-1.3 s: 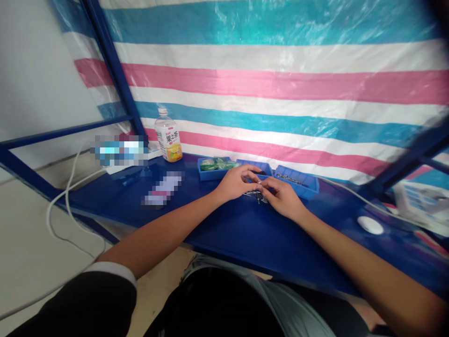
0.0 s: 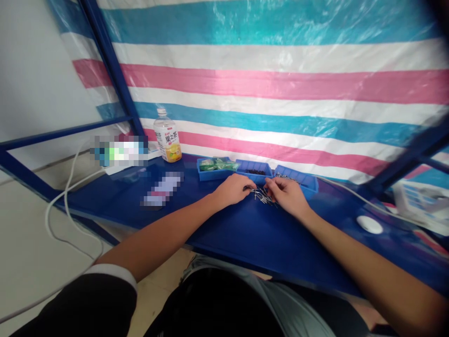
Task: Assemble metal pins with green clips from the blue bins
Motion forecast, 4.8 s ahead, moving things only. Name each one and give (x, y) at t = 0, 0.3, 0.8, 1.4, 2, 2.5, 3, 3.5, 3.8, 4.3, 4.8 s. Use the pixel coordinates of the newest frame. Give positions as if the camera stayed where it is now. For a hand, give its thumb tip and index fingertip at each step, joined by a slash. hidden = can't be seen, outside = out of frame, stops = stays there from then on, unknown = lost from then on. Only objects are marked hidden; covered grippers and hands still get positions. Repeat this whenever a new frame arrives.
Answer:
pile of metal pins: (262, 196) (262, 196) (250, 195) (253, 194) (257, 195) stops
left hand: (248, 190)/(257, 191) (249, 187)/(256, 185) (250, 184)/(257, 183) (251, 185)/(257, 181) (256, 186)/(259, 184) (255, 182)/(258, 172) (258, 181)/(261, 176) (257, 183)/(259, 181) (257, 185)/(252, 181) (258, 184)/(255, 176) (259, 188)/(259, 180)
right hand: (267, 179)/(267, 191) (263, 184)/(266, 193) (256, 196)/(249, 192) (261, 190)/(254, 188) (261, 184)/(263, 178) (262, 189)/(260, 183) (266, 186)/(263, 179) (258, 189)/(259, 184) (261, 185)/(260, 174) (258, 189)/(256, 190) (264, 181)/(261, 184)

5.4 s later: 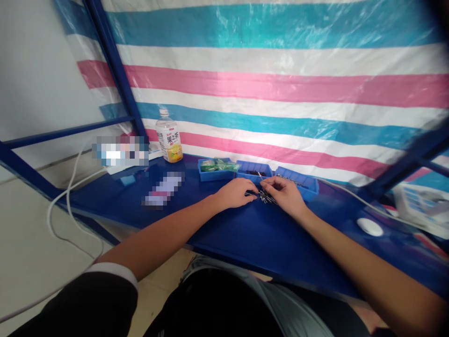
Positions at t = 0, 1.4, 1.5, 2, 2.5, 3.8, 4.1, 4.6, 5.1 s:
small metal pin: hidden (259, 185) (259, 185) (258, 179) (260, 183) (258, 183) (259, 183) (261, 185) (276, 176)
left hand: (256, 198)/(261, 196) (257, 190)/(261, 176) (257, 190)/(261, 171) (253, 186)/(257, 169) (254, 187)/(256, 176) (257, 184)/(258, 182) (257, 187)/(252, 180) (261, 189)/(260, 175) (257, 193)/(260, 187)
right hand: (262, 184)/(262, 185) (261, 188)/(262, 185) (260, 189)/(262, 183) (262, 186)/(263, 180) (265, 185)/(264, 180) (259, 189)/(259, 186) (261, 187)/(260, 180) (260, 190)/(261, 198) (281, 169)/(275, 182)

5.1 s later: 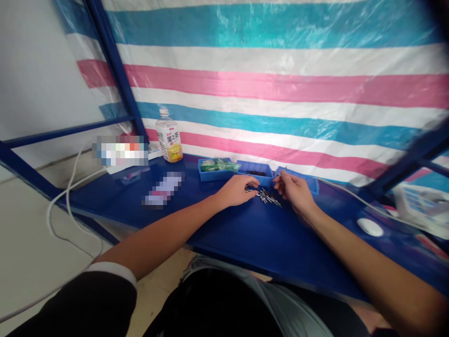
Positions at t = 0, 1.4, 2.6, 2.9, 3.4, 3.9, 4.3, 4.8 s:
left hand: (257, 193)/(260, 187) (256, 189)/(261, 184) (262, 187)/(261, 184) (262, 187)/(260, 184) (259, 185)/(264, 181) (259, 185)/(258, 183) (256, 188)/(253, 181) (260, 186)/(257, 178)
right hand: (281, 169)/(275, 182) (267, 187)/(264, 182) (259, 190)/(262, 182) (260, 191)/(263, 182) (263, 186)/(264, 184) (260, 189)/(260, 186) (261, 187)/(258, 179) (259, 189)/(257, 192)

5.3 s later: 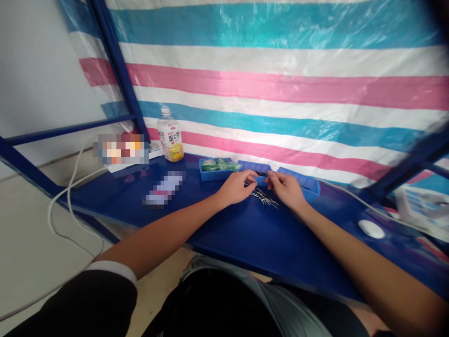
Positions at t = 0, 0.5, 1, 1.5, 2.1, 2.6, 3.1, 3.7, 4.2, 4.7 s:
right hand: (268, 172)/(267, 184) (262, 194)/(256, 192) (262, 192)/(257, 190) (264, 186)/(264, 178) (262, 186)/(263, 180) (266, 183)/(265, 177) (263, 190)/(261, 178) (259, 191)/(260, 186) (262, 188)/(259, 189) (260, 189)/(259, 197)

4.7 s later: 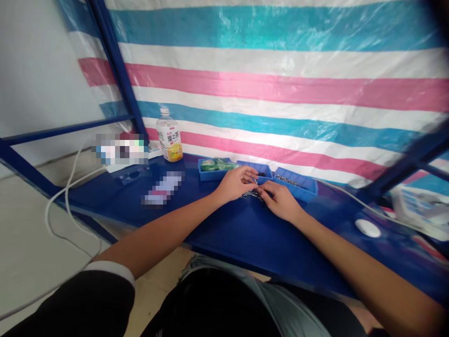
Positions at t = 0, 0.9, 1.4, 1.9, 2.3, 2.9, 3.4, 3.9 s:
left hand: (257, 187)/(256, 176) (253, 182)/(254, 175) (255, 183)/(257, 177) (258, 186)/(264, 182) (258, 187)/(261, 184) (261, 187)/(263, 183) (254, 189)/(254, 180) (258, 187)/(258, 175)
right hand: (259, 189)/(258, 197) (260, 196)/(256, 194) (263, 190)/(258, 189) (262, 186)/(263, 183) (262, 189)/(262, 185) (262, 188)/(262, 187) (260, 189)/(257, 185) (258, 189)/(258, 191)

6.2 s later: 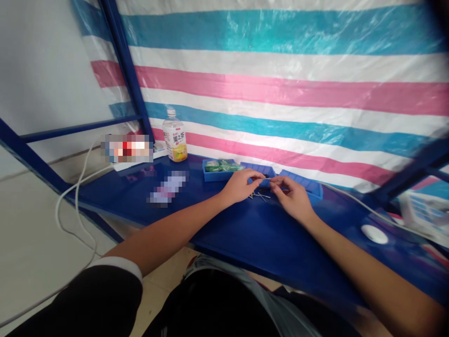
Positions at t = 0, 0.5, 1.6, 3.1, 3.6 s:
small metal pin: (268, 180) (266, 183) (264, 185) (282, 183) hidden
left hand: (261, 181)/(266, 179) (263, 185)/(265, 182) (262, 187)/(262, 185) (264, 209)/(274, 205) (259, 199)/(264, 202)
right hand: (272, 184)/(270, 182) (269, 189)/(268, 186) (265, 191)/(266, 188) (284, 175)/(282, 185) (277, 178)/(274, 188)

